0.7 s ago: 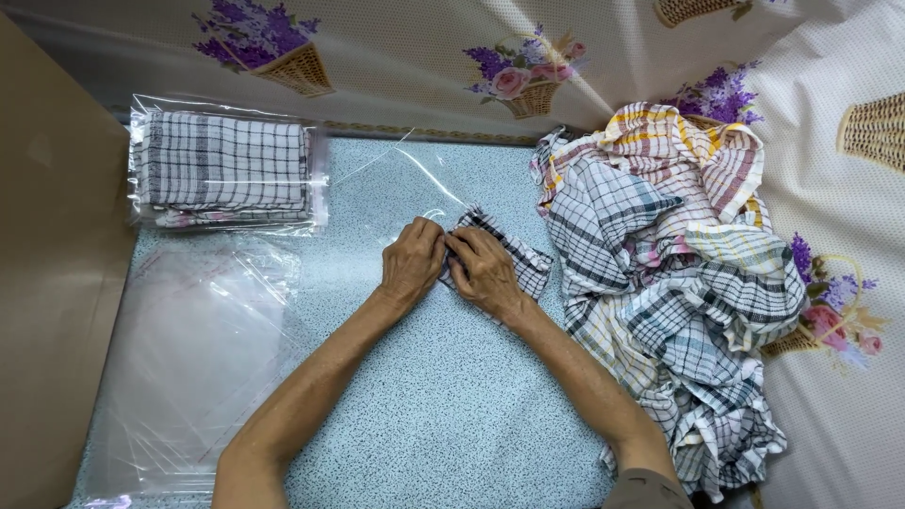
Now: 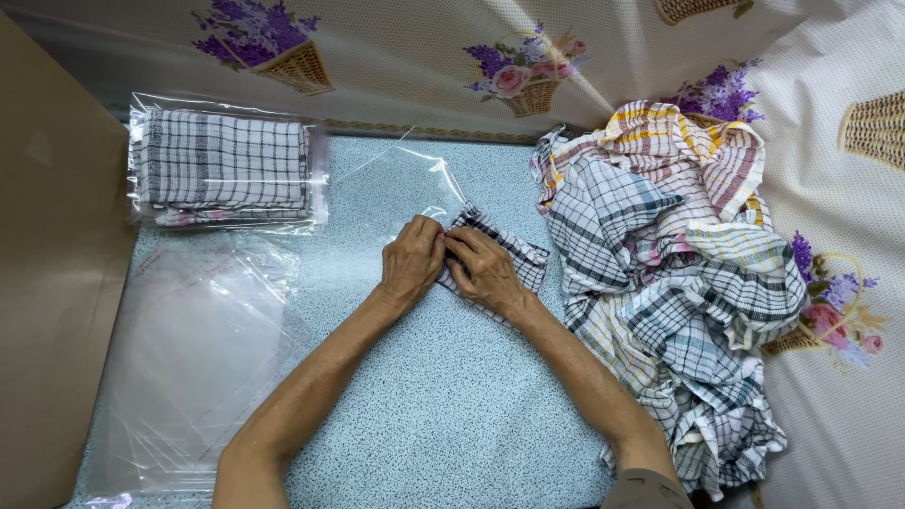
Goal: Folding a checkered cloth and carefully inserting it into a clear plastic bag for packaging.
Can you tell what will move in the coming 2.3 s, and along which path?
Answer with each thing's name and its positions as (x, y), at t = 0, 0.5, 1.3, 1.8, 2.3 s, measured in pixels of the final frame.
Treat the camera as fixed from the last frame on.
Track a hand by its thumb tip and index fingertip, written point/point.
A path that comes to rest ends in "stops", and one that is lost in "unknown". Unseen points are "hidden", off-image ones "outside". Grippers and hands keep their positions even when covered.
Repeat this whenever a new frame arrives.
folded checkered cloth: (496, 259) (496, 259) (494, 254) (492, 257) (477, 275)
right hand: (450, 260)/(444, 244) (450, 255)/(444, 241) (440, 270)/(437, 240) (453, 260)/(446, 236) (435, 294)/(429, 277)

